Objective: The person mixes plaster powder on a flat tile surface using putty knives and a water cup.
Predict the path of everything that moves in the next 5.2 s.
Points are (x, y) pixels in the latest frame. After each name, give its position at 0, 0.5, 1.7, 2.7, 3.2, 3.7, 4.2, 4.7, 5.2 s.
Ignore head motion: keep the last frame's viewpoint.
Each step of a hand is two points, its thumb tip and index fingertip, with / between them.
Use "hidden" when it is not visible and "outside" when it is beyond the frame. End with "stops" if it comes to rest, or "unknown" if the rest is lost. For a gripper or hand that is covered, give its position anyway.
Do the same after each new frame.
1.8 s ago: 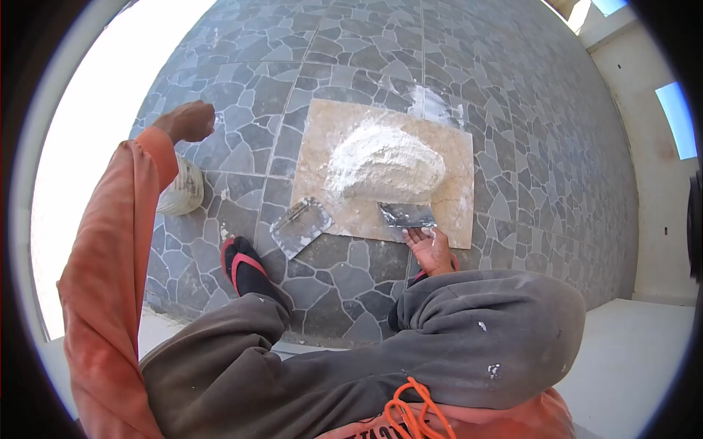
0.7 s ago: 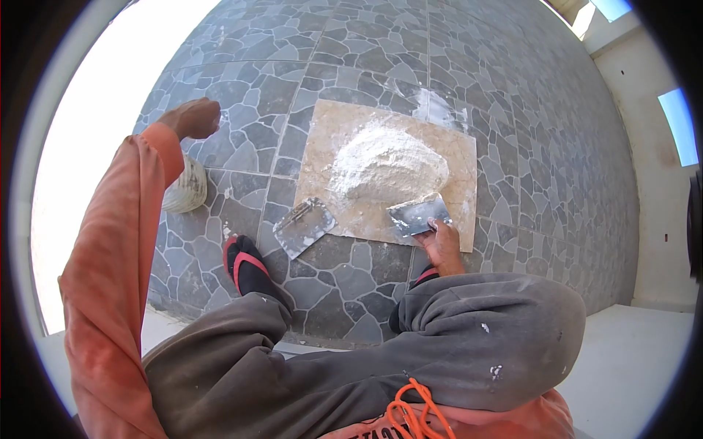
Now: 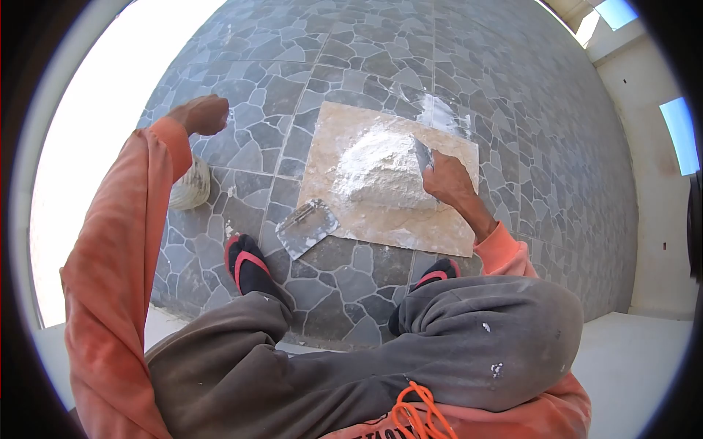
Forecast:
metal putty knife: (423, 157) (428, 175) (444, 169) (442, 202) (448, 206) (455, 218) (452, 222) (451, 215) (455, 199)
left hand: (217, 119)/(212, 124) (215, 122)/(208, 127) (215, 124)/(210, 127) (218, 125)/(212, 128) (245, 139)/(241, 141) (322, 223)/(316, 215) (318, 220)/(316, 221) (295, 213)/(297, 213) (295, 207)/(296, 208)
right hand: (431, 172)/(431, 163) (439, 191)/(435, 179) (458, 185)/(454, 172) (444, 217)/(443, 207) (445, 219)/(445, 213) (441, 228)/(442, 214) (434, 232)/(436, 226) (433, 227)/(435, 222) (447, 209)/(447, 206)

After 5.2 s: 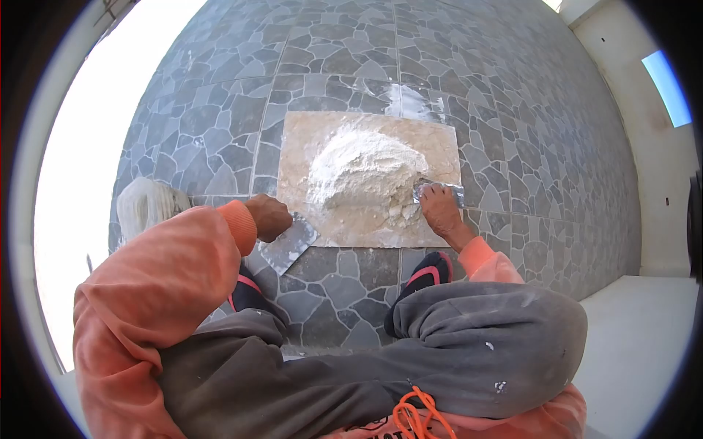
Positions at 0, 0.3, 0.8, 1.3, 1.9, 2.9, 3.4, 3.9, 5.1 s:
metal putty knife: (433, 190) (432, 175) (432, 169) (431, 154) (431, 156) (427, 131) (423, 134) (404, 127) (350, 139)
left hand: (267, 227)/(269, 227) (265, 229)/(268, 229) (267, 225)/(270, 226) (259, 229)/(263, 231) (262, 222)/(264, 224) (264, 222)/(265, 224) (263, 222)/(264, 225) (263, 225)/(263, 227) (233, 193)/(236, 193)
right hand: (426, 202)/(426, 199) (435, 190)/(433, 185) (434, 182)/(431, 179) (438, 166)/(433, 164) (439, 166)/(429, 161) (422, 148)/(416, 147) (422, 154)/(418, 153) (402, 146)/(400, 145) (348, 131)/(350, 127)

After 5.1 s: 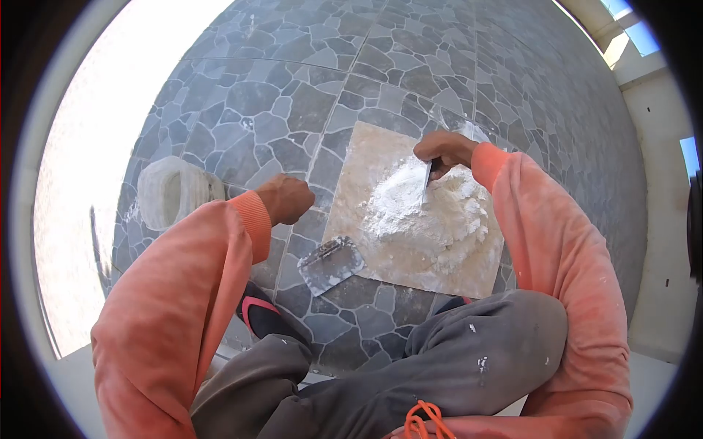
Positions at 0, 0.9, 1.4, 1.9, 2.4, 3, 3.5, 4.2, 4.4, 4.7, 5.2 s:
metal putty knife: (427, 180) (414, 185) (427, 179) (404, 162) (403, 159) (411, 152) (397, 179) (427, 154) (442, 172) (465, 163) (449, 254)
left hand: (289, 207)/(292, 207) (284, 96)/(274, 84) stops
right hand: (427, 171)/(431, 169) (415, 169)/(420, 180) (426, 193)/(434, 192) (380, 174)/(401, 175) (375, 167)/(394, 169) (389, 155)/(396, 164) (406, 152)/(413, 161) (436, 135)/(433, 145) (440, 153)/(439, 164) (477, 174)/(472, 172) (452, 277)/(439, 253)

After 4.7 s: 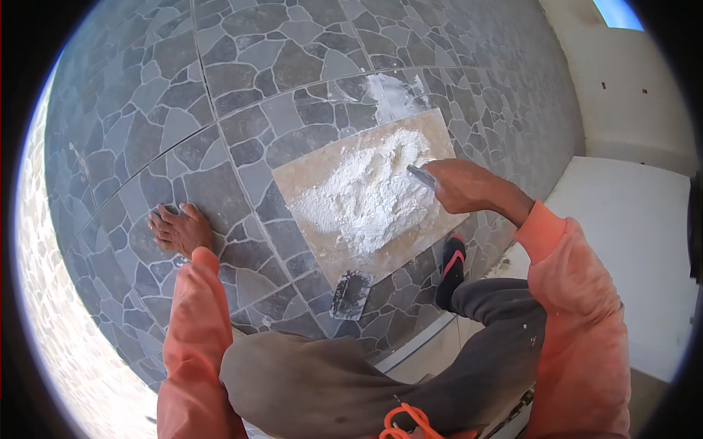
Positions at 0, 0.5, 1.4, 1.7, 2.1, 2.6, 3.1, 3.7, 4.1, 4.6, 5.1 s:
metal putty knife: (424, 177) (438, 238) (433, 235) (441, 249) (405, 258) (392, 258) (408, 248) (395, 249) (386, 245) (362, 243) (374, 238)
left hand: (182, 206)/(159, 205) (182, 204)/(157, 205) (370, 265)/(346, 264) (340, 306)/(326, 313) (335, 318)/(322, 328) (343, 318)/(328, 325) (339, 315)/(324, 321) (346, 317)/(337, 324) (347, 318)/(337, 324) (351, 321)/(343, 326) (351, 322)/(340, 327)
right hand: (444, 189)/(433, 180) (450, 254)/(431, 245) (430, 253)/(420, 242) (437, 265)/(429, 251) (398, 273)/(393, 260) (386, 273)/(384, 265) (407, 263)/(405, 254) (402, 264)/(401, 257) (398, 259)/(395, 251) (374, 258)/(369, 248) (383, 254)/(380, 246)

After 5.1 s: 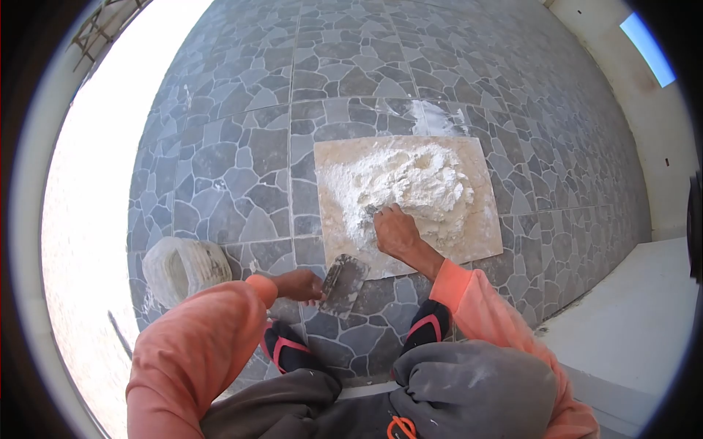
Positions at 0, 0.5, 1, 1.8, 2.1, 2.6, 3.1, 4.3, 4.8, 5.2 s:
metal putty knife: (376, 211) (393, 226) (396, 240) (399, 219) (417, 214) (439, 199) (412, 188) (417, 262) (415, 253) (418, 247)
right hand: (382, 231)/(381, 224) (405, 246)/(402, 238) (403, 257)/(400, 251) (405, 239)/(405, 231) (421, 237)/(422, 227) (436, 218)/(436, 208) (419, 199)/(418, 193) (421, 263)/(424, 254) (420, 251)/(421, 244) (422, 245)/(421, 241)

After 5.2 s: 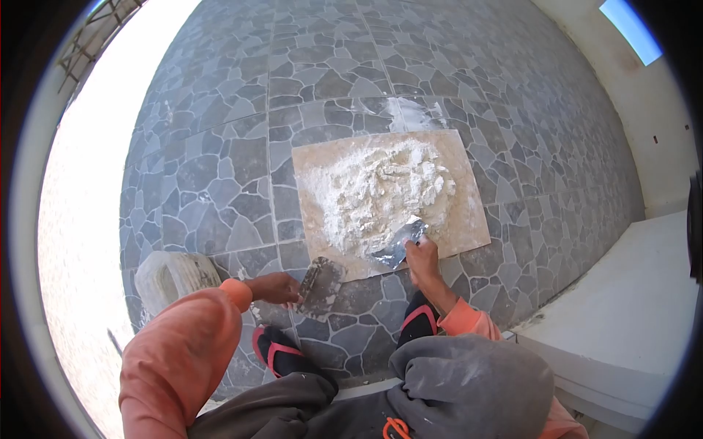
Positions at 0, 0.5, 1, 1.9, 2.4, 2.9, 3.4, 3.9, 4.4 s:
metal putty knife: (401, 244) (404, 222) (382, 198) (398, 204) (374, 199) (377, 181) (400, 195) (447, 191) (429, 175)
right hand: (405, 241)/(404, 237) (407, 219)/(406, 220) (388, 194)/(390, 195) (403, 200)/(405, 201) (377, 202)/(379, 197) (395, 173)/(393, 174) (407, 188)/(414, 187) (464, 192)/(454, 190) (445, 180)/(442, 180)

